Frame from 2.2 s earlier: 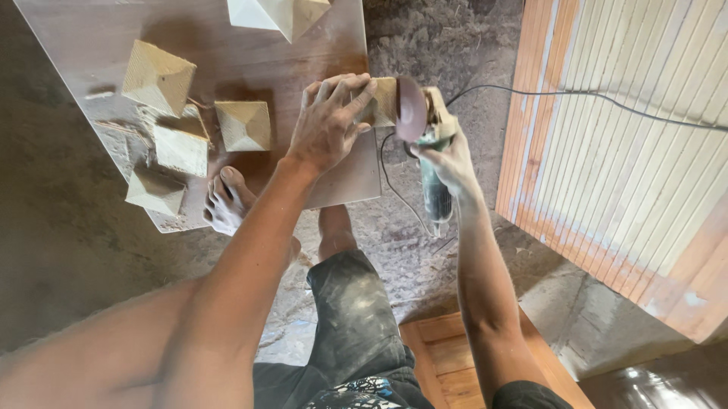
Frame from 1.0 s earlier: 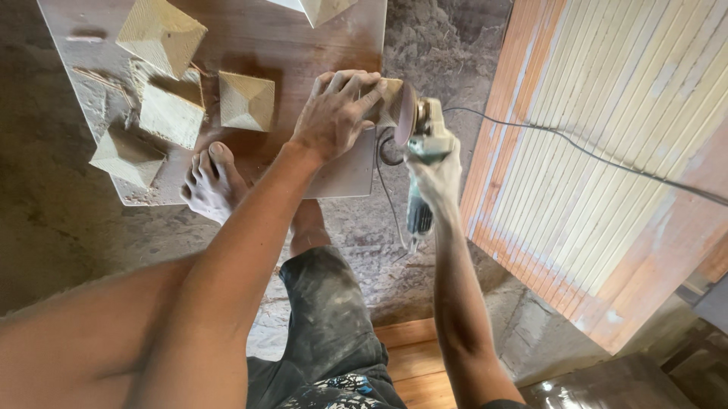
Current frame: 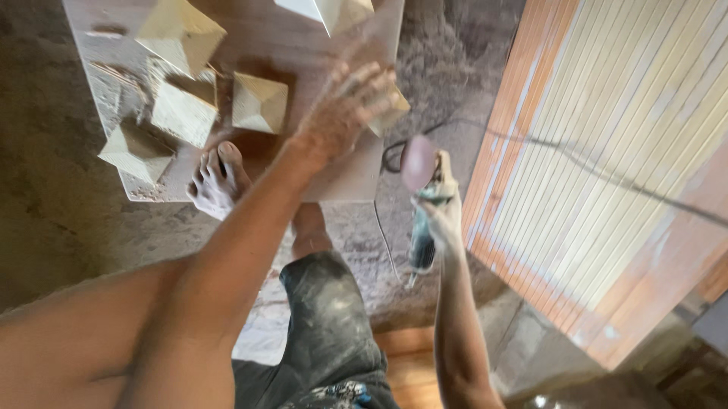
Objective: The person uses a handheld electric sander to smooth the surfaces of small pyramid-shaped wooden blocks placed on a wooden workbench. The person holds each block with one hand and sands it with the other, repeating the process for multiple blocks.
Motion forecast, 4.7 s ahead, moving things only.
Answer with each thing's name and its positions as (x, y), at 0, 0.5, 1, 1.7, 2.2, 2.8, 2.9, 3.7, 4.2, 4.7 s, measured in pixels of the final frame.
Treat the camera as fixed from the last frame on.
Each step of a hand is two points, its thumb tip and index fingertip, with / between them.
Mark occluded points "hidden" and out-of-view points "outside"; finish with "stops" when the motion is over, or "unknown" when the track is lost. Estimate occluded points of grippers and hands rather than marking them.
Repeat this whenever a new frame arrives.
green and white corded disc sander: (428, 199) (424, 161) (423, 150) (420, 152) (413, 178) (439, 152) (439, 155) (437, 161) (439, 150) (426, 207)
left hand: (368, 118)/(393, 92) (377, 135)/(395, 88) (385, 143)/(407, 91) (383, 143)/(402, 93) (384, 145)/(403, 94) (385, 140)/(402, 91) (385, 141)/(400, 94) (382, 139)/(398, 94) (382, 139)/(398, 94) (366, 123)/(396, 111)
right hand: (416, 202)/(438, 177) (411, 160)/(414, 145) (414, 148)/(412, 139) (410, 153)/(417, 124) (400, 182)/(404, 152) (422, 153)/(450, 127) (423, 161)/(450, 134) (420, 165)/(447, 137) (422, 152)/(452, 126) (413, 210)/(433, 186)

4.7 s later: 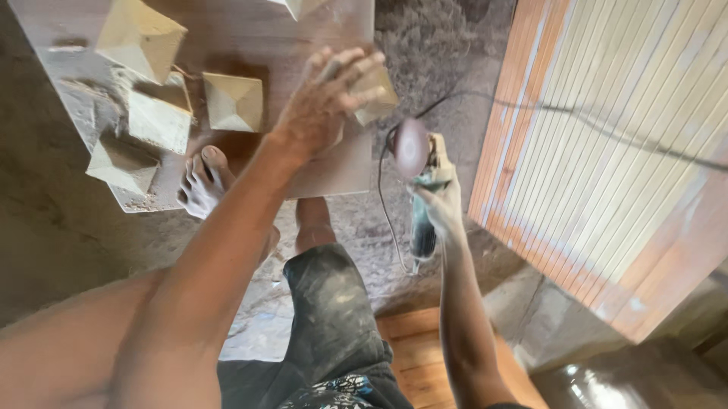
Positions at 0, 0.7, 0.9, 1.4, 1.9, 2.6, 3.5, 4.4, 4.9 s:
small pyramid-shaped wooden block: (372, 94) (375, 92) (377, 92) (379, 91) (378, 89) (381, 90) (380, 90) (373, 85) (361, 70)
green and white corded disc sander: (425, 187) (417, 146) (419, 137) (416, 136) (415, 133) (429, 133) (431, 138) (440, 188) (443, 189)
left hand: (350, 105)/(380, 88) (369, 123)/(370, 62) (369, 122)/(376, 62) (371, 121)/(378, 59) (372, 121)/(379, 56) (368, 121)/(375, 63) (367, 116)/(371, 61) (371, 119)/(367, 60) (348, 67)/(363, 82)
right hand: (411, 192)/(432, 163) (405, 150)/(410, 129) (403, 138)/(405, 118) (399, 140)/(402, 108) (399, 138)/(401, 110) (411, 136)/(439, 110) (413, 146)/(445, 114) (426, 187)/(450, 163) (441, 183)/(442, 170)

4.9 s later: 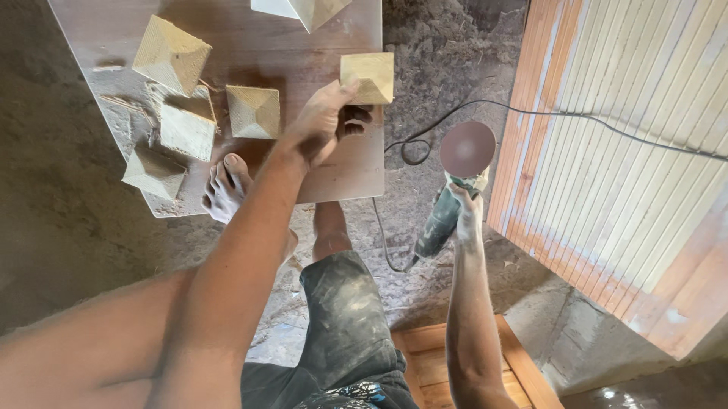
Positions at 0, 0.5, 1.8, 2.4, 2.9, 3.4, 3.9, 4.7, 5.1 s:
small pyramid-shaped wooden block: (367, 78) (374, 105) (357, 120) (351, 112) (350, 108) (363, 102) (367, 107) (375, 105) (368, 102)
green and white corded disc sander: (454, 193) (471, 190) (458, 187) (458, 187) (461, 188) (467, 188) (463, 173) (434, 147) (454, 162)
left hand: (354, 76)/(370, 90) (364, 115)/(369, 106) (361, 144)/(348, 99) (365, 140)/(372, 141) (365, 129)/(376, 120) (370, 89)/(366, 79) (365, 144)/(360, 83) (361, 134)/(361, 82) (365, 146)/(351, 80)
right hand: (451, 187)/(453, 175) (478, 178)/(469, 167) (458, 177)/(453, 175) (459, 178)/(453, 178) (462, 178)/(457, 175) (469, 182)/(461, 176) (445, 169)/(476, 154) (409, 157)/(448, 132) (430, 164)/(468, 151)

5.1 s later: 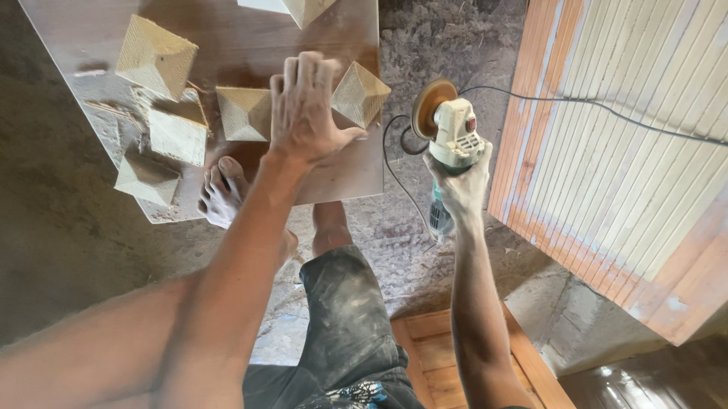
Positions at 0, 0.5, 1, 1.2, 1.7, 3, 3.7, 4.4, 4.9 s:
green and white corded disc sander: (453, 153) (451, 151) (431, 132) (433, 129) (432, 129) (430, 127) (431, 131) (435, 123) (423, 131)
right hand: (428, 157)/(467, 141) (428, 155)/(465, 135) (408, 142)/(449, 113) (414, 140)/(452, 110) (416, 140)/(450, 112) (410, 140)/(447, 115) stops

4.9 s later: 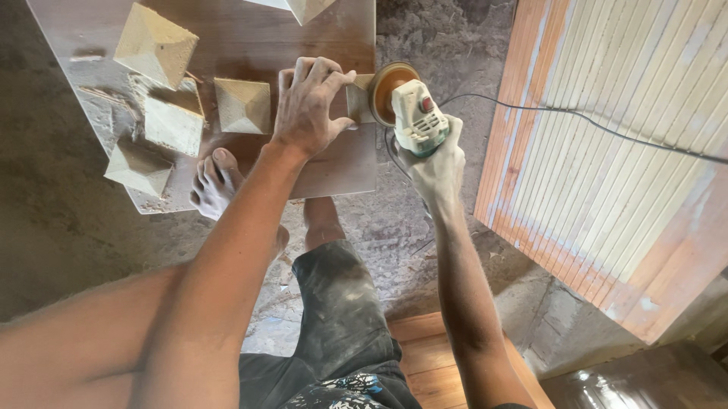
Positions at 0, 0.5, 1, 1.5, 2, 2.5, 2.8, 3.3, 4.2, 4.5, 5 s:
green and white corded disc sander: (421, 132) (432, 131) (420, 133) (430, 123) (422, 130) (423, 127) (429, 121) (427, 125) (428, 127) (425, 129) (435, 124)

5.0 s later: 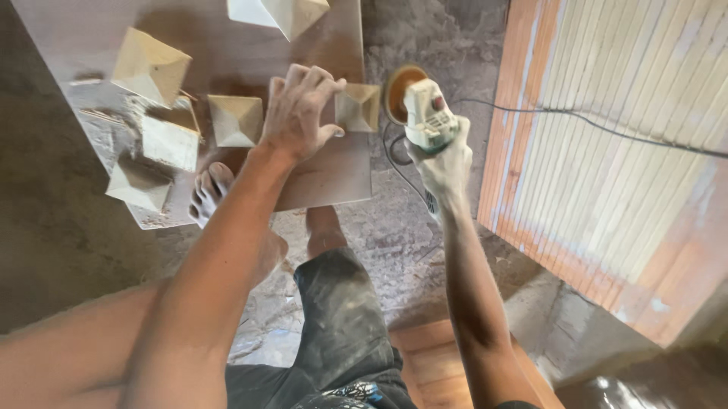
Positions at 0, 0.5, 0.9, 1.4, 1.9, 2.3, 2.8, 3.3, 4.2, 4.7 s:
green and white corded disc sander: (431, 130) (441, 142) (415, 133) (422, 129) (422, 127) (422, 125) (413, 130) (427, 123) (420, 130) (421, 121)
left hand: (342, 134)/(346, 82) (346, 129)/(335, 75) (343, 130)/(346, 81) (343, 127)/(347, 75) (343, 129)/(343, 79) (343, 127)/(346, 77) (345, 125)/(346, 74) (341, 129)/(345, 80) (343, 122)/(348, 64) (341, 124)/(346, 73)
right hand: (412, 140)/(445, 121) (417, 151)/(451, 130) (397, 145)/(431, 121) (405, 137)/(438, 117) (401, 140)/(434, 120) (402, 140)/(434, 120) (399, 144)/(434, 120) (405, 137)/(439, 118) (402, 142)/(436, 116) (404, 135)/(434, 116)

